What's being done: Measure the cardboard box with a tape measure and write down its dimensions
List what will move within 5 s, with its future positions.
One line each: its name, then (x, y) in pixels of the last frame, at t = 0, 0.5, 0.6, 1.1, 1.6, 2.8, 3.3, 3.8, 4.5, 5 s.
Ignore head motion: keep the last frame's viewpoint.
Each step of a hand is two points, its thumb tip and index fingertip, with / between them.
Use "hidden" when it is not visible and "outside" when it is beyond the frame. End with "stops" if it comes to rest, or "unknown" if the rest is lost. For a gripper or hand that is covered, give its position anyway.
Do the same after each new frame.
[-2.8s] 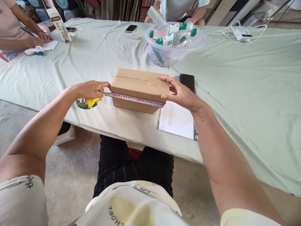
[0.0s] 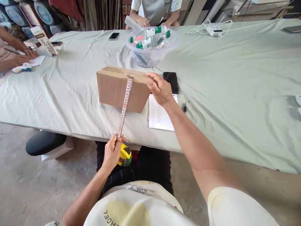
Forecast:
yellow and green tape measure: (124, 155) (126, 149) (129, 149) (144, 139) stops
black and clear pen: (185, 109) (185, 109) (185, 109) (192, 123) (218, 119) (180, 130) stops
left hand: (121, 139)/(124, 138) (127, 131)/(128, 131) (132, 130)/(133, 130) (152, 124)/(152, 123) (150, 125)/(151, 124) (153, 127)/(154, 126) stops
right hand: (146, 80)/(143, 76) (171, 89)/(166, 87) (183, 97)/(175, 96) (195, 122)/(187, 122) (201, 120)/(201, 117) (164, 125)/(164, 126) stops

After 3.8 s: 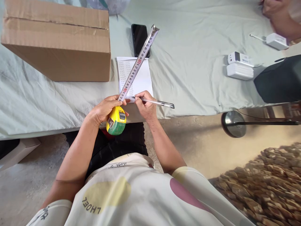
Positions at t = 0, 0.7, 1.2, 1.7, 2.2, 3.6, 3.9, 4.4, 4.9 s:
yellow and green tape measure: (116, 121) (116, 121) (117, 121) (116, 121) (116, 121) (116, 121) (116, 121) (112, 124) (109, 127)
black and clear pen: (154, 102) (155, 102) (154, 101) (155, 101) (154, 101) (155, 102) (160, 102) (157, 103) (155, 102)
right hand: (136, 97)/(136, 100) (138, 97)/(138, 100) (137, 97)/(137, 100) (138, 97)/(138, 100) (138, 97)/(138, 100) (139, 97)/(139, 100) (145, 93)/(144, 95) (147, 92)/(148, 89) (147, 92)/(147, 88)

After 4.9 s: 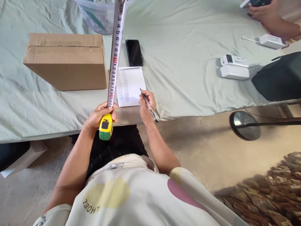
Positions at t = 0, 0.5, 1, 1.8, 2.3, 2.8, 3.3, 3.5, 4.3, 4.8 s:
yellow and green tape measure: (106, 127) (103, 126) (104, 125) (103, 126) (105, 126) (106, 127) (106, 127) (106, 127) (105, 128) (98, 135)
black and clear pen: (149, 105) (149, 105) (149, 105) (156, 92) (150, 91) stops
left hand: (115, 108)/(116, 108) (112, 105)/(116, 102) (112, 105)/(111, 110) (112, 105)/(112, 110) (114, 105)/(113, 110) (114, 106)/(113, 111) (114, 106)/(113, 112) (114, 106)/(113, 112) (112, 107)/(112, 113) (102, 109)/(106, 114)
right hand: (141, 96)/(141, 92) (141, 95)/(140, 92) (141, 96)/(141, 92) (157, 88)/(150, 82) (160, 88)/(156, 80) (160, 88)/(156, 82) (160, 86)/(156, 82) (160, 86)/(156, 82) (160, 86)/(156, 82) (143, 74)/(151, 58)

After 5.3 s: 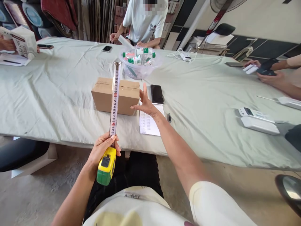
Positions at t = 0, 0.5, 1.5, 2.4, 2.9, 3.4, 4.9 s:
brown cardboard box: (116, 96) (114, 102) (115, 99) (118, 103) stops
yellow and green tape measure: (106, 166) (107, 178) (106, 176) (65, 130) (62, 118) (62, 125) (115, 174)
left hand: (117, 136)/(117, 141) (118, 145)/(117, 151) (117, 147)/(117, 152) (89, 120)/(90, 119) (86, 110)/(90, 107) (87, 124)/(86, 127) (123, 149)/(121, 154)
right hand: (131, 108)/(145, 82) (128, 120)/(142, 93) (128, 119)/(141, 89) (141, 112)/(138, 91) (138, 110)/(137, 93) (138, 109)/(138, 94) (145, 93)/(137, 95)

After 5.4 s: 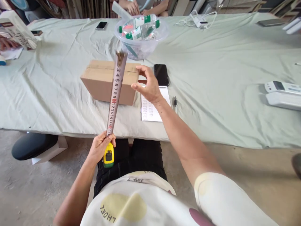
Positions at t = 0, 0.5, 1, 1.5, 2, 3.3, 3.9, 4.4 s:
yellow and green tape measure: (109, 155) (109, 129) (125, 123) (125, 123) (136, 133) stops
black and clear pen: (175, 104) (175, 104) (177, 112) (199, 118) (172, 125) (169, 124) stops
left hand: (113, 135)/(114, 140) (120, 110)/(120, 114) (132, 106)/(134, 110) (133, 108)/(134, 110) (146, 116)/(146, 117) stops
right hand: (132, 85)/(133, 68) (175, 84)/(170, 83) (179, 107)/(172, 107) (180, 112)/(182, 111) (157, 119)/(156, 117) (155, 119)/(154, 120) stops

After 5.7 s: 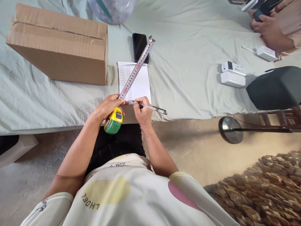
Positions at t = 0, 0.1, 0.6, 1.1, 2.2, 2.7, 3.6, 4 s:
yellow and green tape measure: (113, 121) (113, 121) (113, 121) (113, 121) (112, 120) (111, 120) (135, 60) (127, 60)
black and clear pen: (149, 107) (150, 107) (151, 107) (150, 106) (153, 98) stops
black smartphone: (141, 48) (141, 48) (141, 48) (141, 48) (141, 48) (140, 47) (139, 40) (138, 40)
left hand: (124, 102)/(124, 102) (125, 102)/(124, 102) (124, 103)/(123, 102) (125, 103)/(124, 102) (120, 98)/(121, 98) (121, 97)/(119, 100) (130, 38)/(133, 38) (129, 35)/(133, 41)
right hand: (136, 102)/(135, 103) (136, 102)/(135, 104) (138, 102)/(136, 103) (137, 102)/(136, 104) (158, 88)/(150, 82) (131, 44)/(145, 44) (142, 37)/(139, 39) (141, 36)/(141, 37)

